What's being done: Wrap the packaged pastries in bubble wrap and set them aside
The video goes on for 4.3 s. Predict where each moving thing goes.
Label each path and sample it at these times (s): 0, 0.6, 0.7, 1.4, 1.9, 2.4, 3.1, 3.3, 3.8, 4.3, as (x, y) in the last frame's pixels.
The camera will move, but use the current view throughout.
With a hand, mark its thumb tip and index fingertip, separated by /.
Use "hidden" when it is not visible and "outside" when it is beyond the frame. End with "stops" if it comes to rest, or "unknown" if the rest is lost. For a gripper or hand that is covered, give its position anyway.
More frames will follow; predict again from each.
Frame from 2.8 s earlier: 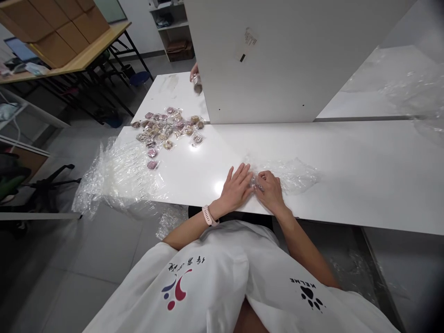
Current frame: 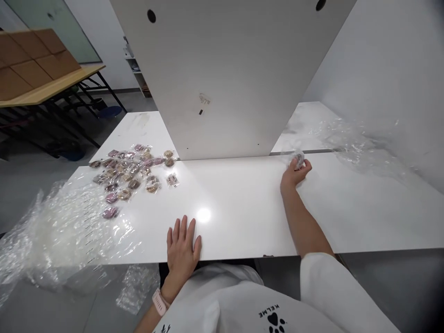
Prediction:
bubble wrap sheet: hidden (361, 157) (353, 158) (247, 213) (198, 228) (198, 228) (198, 228) (211, 243) (223, 211) (214, 225)
brown packaged pastries: (153, 184) (153, 184) (153, 184) (153, 184) (153, 184) (142, 181) (207, 233) (207, 233) (216, 215) (214, 222)
left hand: (196, 238)/(195, 221) (197, 236)/(196, 218) (197, 236)/(196, 218) (188, 225)/(187, 214) (160, 202)/(157, 188) (151, 188)/(157, 181) (202, 229)/(206, 210) (189, 237)/(194, 226) (211, 231)/(221, 215) (210, 218)/(205, 220)

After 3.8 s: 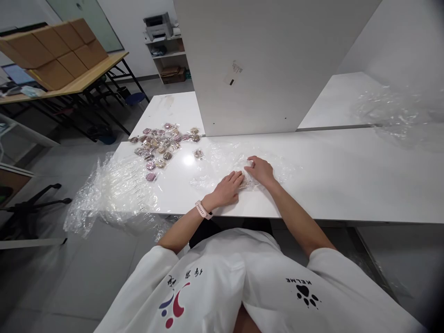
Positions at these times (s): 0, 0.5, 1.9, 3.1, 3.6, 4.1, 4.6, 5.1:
bubble wrap sheet: (253, 169) (246, 178) (238, 177) (251, 180) (299, 158) (303, 140) (307, 127) (307, 127)
brown packaged pastries: (243, 178) (242, 182) (240, 177) (247, 182) (299, 158) (303, 141) (307, 127) (307, 127)
bubble wrap sheet: hidden hidden hidden hidden hidden (401, 109) (413, 119) (262, 176)
left hand: (238, 192)/(248, 179) (238, 181)/(232, 184) (242, 198)/(241, 181) (240, 174)/(238, 163) (209, 196)/(204, 186) (210, 196)/(208, 187) (211, 196)/(210, 185) (214, 186)/(212, 181)
right hand: (247, 167)/(247, 163) (251, 181)/(254, 188) (263, 186)/(263, 176) (243, 200)/(245, 182) (309, 151)/(300, 154) unknown

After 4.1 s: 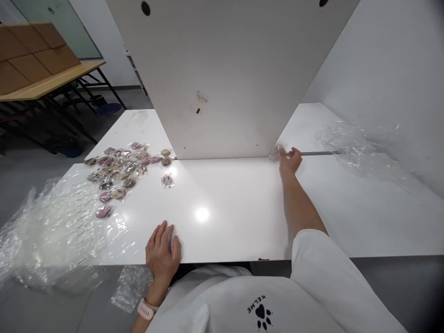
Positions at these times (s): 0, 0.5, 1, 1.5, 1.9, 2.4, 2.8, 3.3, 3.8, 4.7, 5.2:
bubble wrap sheet: (275, 168) (278, 152) (278, 152) (278, 152) (278, 152) (278, 152) (278, 152) hidden hidden hidden hidden
brown packaged pastries: (275, 168) (278, 152) (278, 152) (278, 152) (278, 152) (278, 152) (278, 152) hidden hidden hidden hidden
bubble wrap sheet: (354, 153) (364, 158) (216, 242) (196, 247) (217, 230) (221, 228) (221, 228) (221, 228) (221, 228) (238, 220) (227, 216)
brown packaged pastries: (167, 181) (167, 181) (167, 181) (167, 181) (167, 181) (169, 179) (163, 163) (181, 191) (221, 233) (236, 233) (230, 240)
left hand: (175, 237)/(174, 226) (176, 236)/(175, 223) (177, 228)/(177, 219) (187, 229)/(187, 216) (157, 237)/(157, 228) (174, 184)/(175, 175) (167, 168)/(172, 163) (181, 194)/(187, 187) (202, 277)/(208, 245) (241, 224)/(243, 224) (221, 242)/(230, 231)

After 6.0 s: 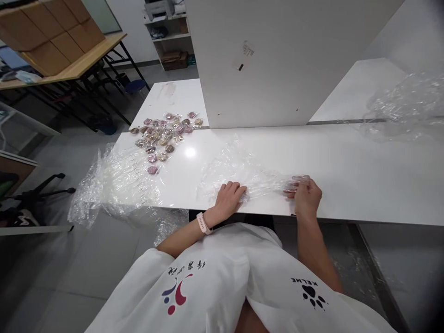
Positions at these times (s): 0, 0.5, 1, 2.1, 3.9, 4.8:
bubble wrap sheet: (246, 179) (218, 177) (213, 180) (225, 176) hidden (325, 113)
brown packaged pastries: (242, 193) (219, 198) hidden (232, 189) hidden (325, 114)
long bubble wrap sheet: hidden hidden hidden hidden (413, 105) (404, 128)
left hand: (236, 195)/(244, 187) (230, 204)/(233, 199) (194, 205)/(182, 203) (226, 190)/(224, 183) (228, 190)/(224, 178) (228, 190)/(224, 179)
right hand: (303, 172)/(293, 177) (219, 201)/(210, 193) (224, 207)/(216, 200) (232, 181)/(233, 180) unknown

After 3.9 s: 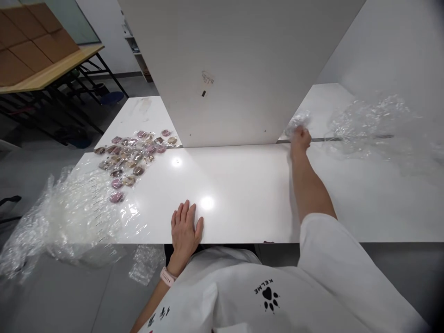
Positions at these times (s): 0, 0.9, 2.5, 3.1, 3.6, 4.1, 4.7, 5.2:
long bubble wrap sheet: (357, 139) (355, 155) (247, 200) stops
golden packaged pastries: hidden (163, 171) (163, 171) (163, 171) (157, 172) (121, 185) (203, 200) (224, 216)
left hand: (200, 218)/(196, 205) (200, 218)/(197, 205) (188, 217)/(188, 204) (221, 223)/(217, 202) (165, 180)/(168, 167) (126, 182)/(125, 175) (199, 196)/(207, 188) (202, 245)/(206, 231)

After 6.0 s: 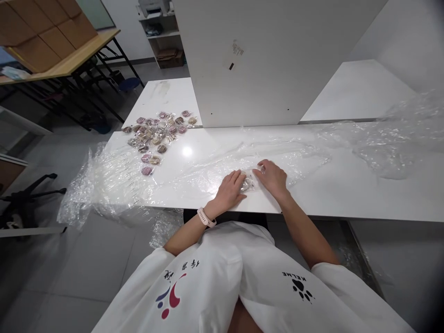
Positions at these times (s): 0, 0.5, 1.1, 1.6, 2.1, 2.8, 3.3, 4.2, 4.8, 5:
long bubble wrap sheet: (253, 166) (254, 168) (258, 169) (261, 171) (267, 169) (270, 173) (274, 181) (224, 173) (223, 168) (219, 173)
golden packaged pastries: (247, 183) (244, 177) (241, 170) (238, 175) (242, 163) (238, 179) (234, 180) (228, 182) (223, 175) hidden
left hand: (246, 193)/(249, 178) (238, 176)/(239, 172) (232, 180)/(238, 171) (230, 170)/(228, 169) (212, 174)/(213, 162) (233, 165)/(239, 161) (250, 190)/(249, 172) (221, 187)/(228, 179) (226, 177)/(223, 182) (221, 169)/(217, 183)
right hand: (255, 167)/(259, 168) (254, 179)/(248, 172) (250, 182)/(247, 171) (254, 170)/(254, 165) (245, 166)/(246, 161) (242, 182)/(236, 180) (292, 208)/(298, 201) (225, 175)/(222, 177) (242, 173)/(238, 164) (221, 190)/(218, 171)

